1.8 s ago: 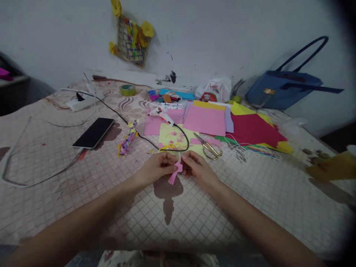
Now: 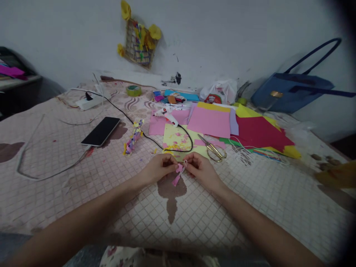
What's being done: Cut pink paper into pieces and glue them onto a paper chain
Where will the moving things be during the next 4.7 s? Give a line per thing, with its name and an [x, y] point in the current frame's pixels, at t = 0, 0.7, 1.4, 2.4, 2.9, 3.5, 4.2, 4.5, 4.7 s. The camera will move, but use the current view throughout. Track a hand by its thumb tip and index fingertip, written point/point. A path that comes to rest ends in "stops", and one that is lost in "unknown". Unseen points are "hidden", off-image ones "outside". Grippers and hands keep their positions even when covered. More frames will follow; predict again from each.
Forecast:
small pink paper flower: [180, 168] [176, 160] [166, 147] hidden hidden hidden hidden hidden hidden
white hot glue gun: [166, 116] [166, 116] [168, 105] [186, 110] [189, 131] [185, 132] [183, 133] stops
left hand: [181, 167]/[177, 169] [176, 159]/[173, 160] [166, 148]/[163, 148] [161, 133]/[165, 132] [149, 134]/[153, 134] [150, 135]/[155, 136] stops
right hand: [183, 164]/[184, 162] [192, 145]/[190, 144] [169, 113]/[172, 115] [185, 124]/[186, 133] [191, 145]/[192, 153] [187, 145]/[188, 153] [185, 146]/[183, 149] stops

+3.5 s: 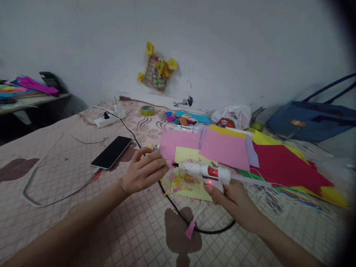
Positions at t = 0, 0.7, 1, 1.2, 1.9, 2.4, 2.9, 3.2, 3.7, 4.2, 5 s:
small pink paper flower: hidden hidden hidden hidden hidden hidden [190, 175] [188, 173] [186, 177] [195, 196] [196, 192]
pink paper tassel with white loop: [191, 228] [191, 228] [191, 228] [191, 228] [191, 228] [191, 228] [191, 228] [190, 202] [223, 200] [204, 212] [199, 217]
white hot glue gun: [207, 174] [205, 176] [206, 177] [204, 177] [185, 134] [177, 138] [178, 142] stops
left hand: [165, 169]/[170, 171] [165, 171]/[170, 173] [164, 171]/[169, 172] [164, 171]/[169, 172] [160, 162]/[160, 164] [165, 168]/[163, 168] [189, 178]/[185, 177] [187, 175]/[184, 174] [186, 179]/[182, 178] [195, 199]/[194, 196] [196, 197]/[193, 195]
right hand: [206, 186]/[207, 194] [205, 188]/[201, 188] [205, 189]/[201, 189] [204, 188]/[202, 189] [186, 144]/[189, 147] [183, 146]/[184, 141] [200, 195]/[197, 195] [192, 199]/[187, 199] [230, 188]/[222, 186] [203, 203]/[208, 172] [198, 205]/[204, 173]

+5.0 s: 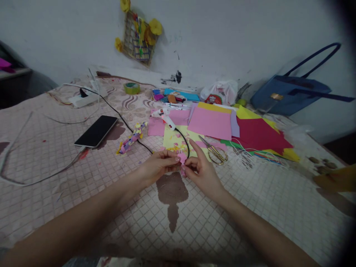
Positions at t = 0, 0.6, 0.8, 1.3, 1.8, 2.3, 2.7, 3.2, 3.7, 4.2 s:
small pink paper flower: [182, 157] [181, 158] [182, 158] [188, 166] stops
pink paper tassel with white loop: [182, 170] [182, 170] [182, 168] [189, 173] [188, 173] [187, 175] [190, 174] [187, 173] stops
left hand: [182, 160]/[179, 159] [183, 160]/[179, 160] [183, 160]/[180, 161] [188, 168]/[184, 168] [188, 167]/[185, 165] [194, 169]/[187, 163] [192, 171]/[187, 159] [191, 171]/[187, 160] [187, 171]/[187, 158] [192, 170]/[189, 160]
right hand: [184, 168]/[190, 141] [184, 168]/[189, 142] [189, 158]/[183, 152] [188, 157]/[189, 161] [190, 157]/[192, 154] [190, 158]/[192, 155] [192, 156]/[195, 153] [188, 164]/[189, 149] [191, 161]/[191, 148] [191, 161]/[191, 149]

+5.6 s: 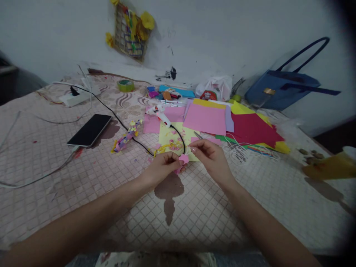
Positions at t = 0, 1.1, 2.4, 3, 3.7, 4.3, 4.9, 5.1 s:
small pink paper flower: [184, 159] hidden [219, 151] [164, 201] [139, 188] stops
pink paper tassel with white loop: [180, 168] [192, 139] [214, 157] [163, 209] [139, 199] stops
multicolored paper chain: [127, 136] [127, 136] [127, 136] [136, 127] [134, 132] stops
left hand: [186, 161]/[182, 166] [132, 162]/[131, 159] [183, 179]/[187, 173] [144, 139]/[144, 138] [161, 135]/[163, 134] [167, 135]/[173, 135] [163, 134]/[170, 136] [162, 133]/[170, 137]
right hand: [193, 149]/[190, 147] [197, 131]/[195, 123] [228, 137]/[227, 128] [163, 186]/[160, 179] [171, 146]/[168, 140] [178, 140]/[177, 144] [177, 145]/[173, 142] [178, 145]/[172, 144]

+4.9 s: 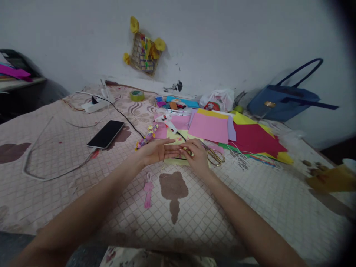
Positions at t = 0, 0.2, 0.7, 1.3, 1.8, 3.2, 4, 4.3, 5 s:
left hand: [171, 140]/[177, 142] [170, 139]/[177, 142] [173, 140]/[181, 143] [172, 139]/[181, 141] [173, 141]/[179, 141] [178, 147]/[178, 140] [171, 143]/[169, 145] [172, 143]/[171, 143] [183, 143]/[182, 141]
right hand: [183, 150]/[180, 147] [184, 150]/[179, 149] [189, 145]/[187, 147] [195, 144]/[192, 148] [187, 149]/[182, 149] [183, 152]/[182, 153] [176, 158]/[176, 161] [198, 143]/[196, 146] [217, 157]/[217, 152]

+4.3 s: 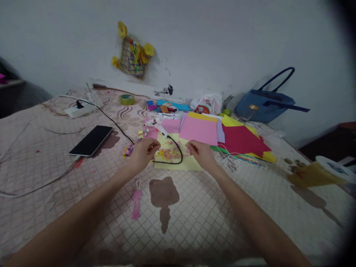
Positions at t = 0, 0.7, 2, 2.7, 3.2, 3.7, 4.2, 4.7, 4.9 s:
pink paper strip: [197, 151] [201, 150] [185, 150] [181, 154] [188, 157] [192, 155] [179, 162] [176, 164] [180, 160]
gold-handled scissors: [202, 157] [203, 154] [192, 161] [199, 165] stops
left hand: [161, 148]/[161, 148] [172, 148]/[171, 146] [178, 160]/[177, 154] [171, 162]/[179, 160] [171, 169]/[180, 165] [173, 162]/[178, 160] [174, 155]/[168, 145] [172, 151]/[169, 146] [175, 154]/[171, 139]
right hand: [188, 147]/[186, 149] [207, 160]/[207, 155] [192, 157]/[188, 151] [189, 153]/[183, 162] [185, 159]/[185, 159] [184, 160]/[182, 159] [178, 171]/[178, 175] [179, 173]/[180, 178] [180, 166]/[181, 169]

